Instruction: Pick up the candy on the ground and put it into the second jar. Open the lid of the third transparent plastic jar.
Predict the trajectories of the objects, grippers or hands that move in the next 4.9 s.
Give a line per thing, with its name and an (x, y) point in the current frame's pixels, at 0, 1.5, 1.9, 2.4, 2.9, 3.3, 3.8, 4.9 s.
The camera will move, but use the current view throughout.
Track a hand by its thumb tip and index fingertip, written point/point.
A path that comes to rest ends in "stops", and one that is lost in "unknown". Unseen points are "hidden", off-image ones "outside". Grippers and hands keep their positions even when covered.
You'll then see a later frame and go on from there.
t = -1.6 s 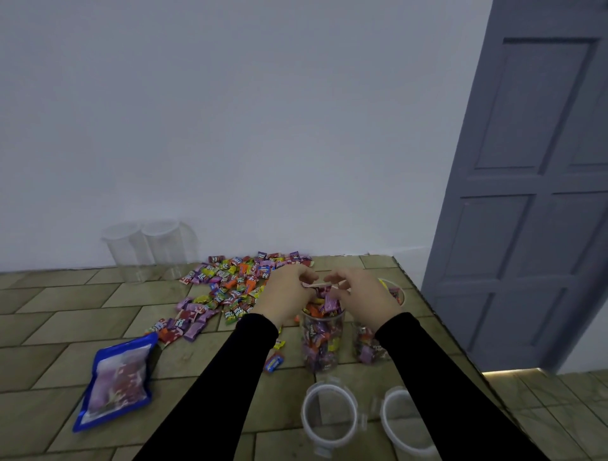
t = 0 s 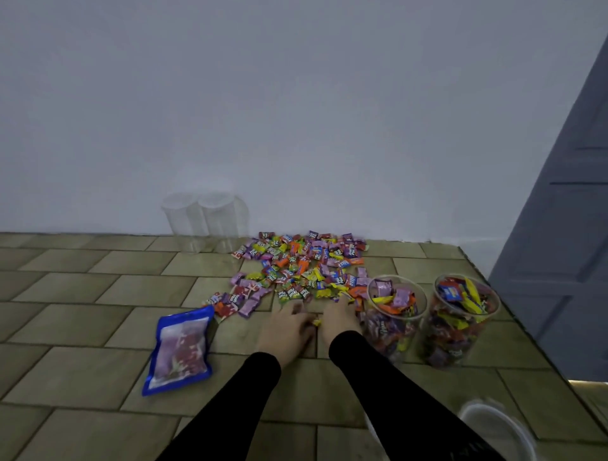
handful of wrapped candies: (316, 317) (326, 249) (389, 276) (391, 292) stops
left hand: (315, 324)/(315, 313) (328, 244)/(326, 235) (391, 274)/(389, 260) (391, 281)/(388, 268) (391, 291)/(386, 276) (387, 290)/(388, 275) (344, 253)/(350, 250) (220, 200)/(210, 190)
right hand: (334, 313)/(334, 308) (342, 257)/(337, 247) (397, 288)/(392, 272) (408, 285)/(402, 286) (415, 285)/(407, 283) (405, 290)/(403, 281) (349, 254)/(351, 251) (211, 229)/(238, 214)

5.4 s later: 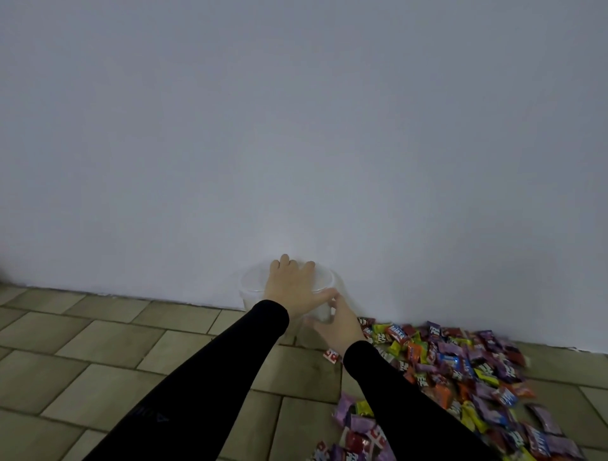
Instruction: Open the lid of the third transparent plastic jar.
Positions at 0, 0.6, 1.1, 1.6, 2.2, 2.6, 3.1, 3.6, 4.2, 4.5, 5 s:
clear plastic jar: (314, 310) (365, 322) outside outside outside outside outside outside outside outside outside
round clear clip-on lid: (313, 279) (361, 283) (516, 404) outside outside outside outside outside outside outside outside
left hand: (339, 289)/(311, 270) (393, 290)/(363, 256) (607, 456)/(506, 351) outside outside outside outside outside outside outside outside
right hand: (308, 318)/(322, 293) (348, 333)/(378, 294) outside/(515, 417) outside outside outside outside outside outside outside outside

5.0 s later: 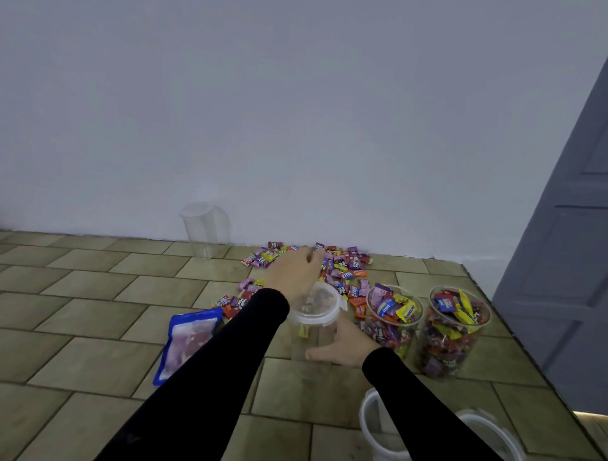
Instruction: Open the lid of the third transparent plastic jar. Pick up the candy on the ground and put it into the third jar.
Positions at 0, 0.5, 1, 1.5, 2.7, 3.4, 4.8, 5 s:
clear plastic jar: (313, 338) (316, 336) (319, 340) (318, 323) (308, 329) stops
round clear clip-on lid: (315, 303) (318, 299) (323, 306) (285, 339) (265, 384) stops
left hand: (319, 249)/(308, 271) (301, 273)/(289, 291) (321, 272)/(295, 289) (275, 344)/(285, 334) (276, 330)/(275, 329) (318, 324)/(317, 285) (303, 278)/(307, 271) (304, 275)/(306, 269)
right hand: (305, 351)/(308, 309) (302, 346)/(317, 308) (301, 346)/(307, 318) (306, 347)/(325, 312) (336, 338)/(325, 323) (338, 300)/(347, 286) (323, 274)/(334, 272) (325, 271)/(336, 273)

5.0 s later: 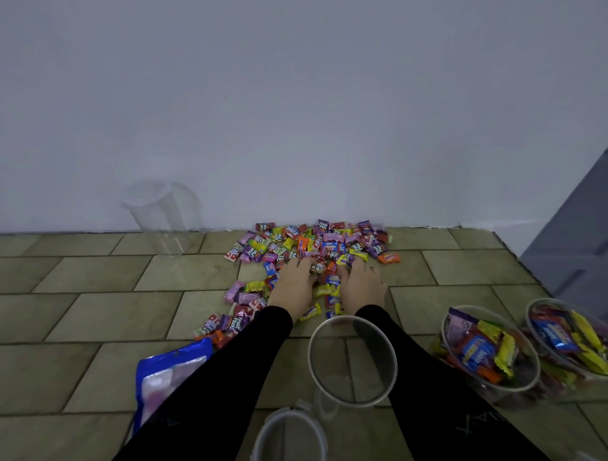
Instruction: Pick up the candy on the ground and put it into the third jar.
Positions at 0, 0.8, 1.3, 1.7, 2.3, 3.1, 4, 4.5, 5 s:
handful of wrapped candies: (327, 272) (319, 246) (314, 225) (308, 218) (315, 264) (324, 268) (336, 391) stops
left hand: (313, 272)/(314, 261) (312, 250)/(307, 240) (304, 229)/(299, 219) (305, 204)/(305, 197) (340, 259)/(329, 249) (330, 270)/(334, 304) (352, 302)/(359, 315) (297, 271)/(315, 289) (322, 332)/(304, 292)
right hand: (342, 264)/(353, 263) (339, 239)/(352, 238) (340, 231)/(346, 241) (331, 247)/(342, 264) (344, 350)/(390, 356) (361, 283)/(348, 272) (366, 307)/(341, 310) (373, 260)/(354, 267) (341, 304)/(333, 311)

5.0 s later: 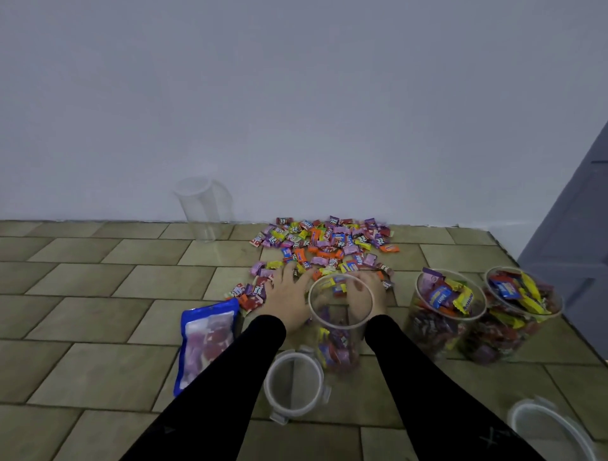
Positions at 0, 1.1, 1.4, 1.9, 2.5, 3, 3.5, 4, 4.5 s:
handful of wrapped candies: hidden (337, 281) (337, 279) (339, 248) (337, 204) (333, 230) (329, 244) (331, 249) (333, 260)
left hand: (326, 296)/(314, 267) (325, 272)/(320, 273) (324, 272)/(328, 261) (321, 249)/(332, 245) (323, 201)/(323, 188) (338, 227)/(330, 214) (328, 238)/(338, 233) (322, 235)/(334, 236) (331, 249)/(338, 247)
right hand: (343, 278)/(337, 284) (335, 272)/(346, 276) (342, 264)/(348, 266) (353, 236)/(357, 235) (362, 191)/(359, 199) (349, 223)/(344, 236) (339, 249)/(335, 260) (336, 258)/(336, 251) (343, 255)/(336, 258)

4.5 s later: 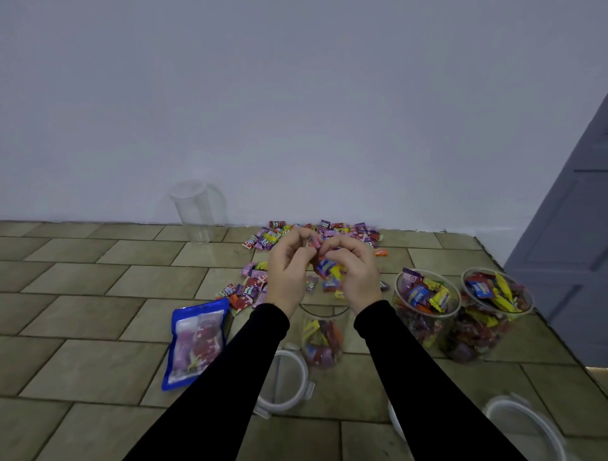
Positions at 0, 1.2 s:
handful of wrapped candies: (321, 260) (330, 336)
left hand: (314, 248)/(321, 246) (323, 227)/(322, 220)
right hand: (326, 254)/(319, 257) (344, 223)/(349, 223)

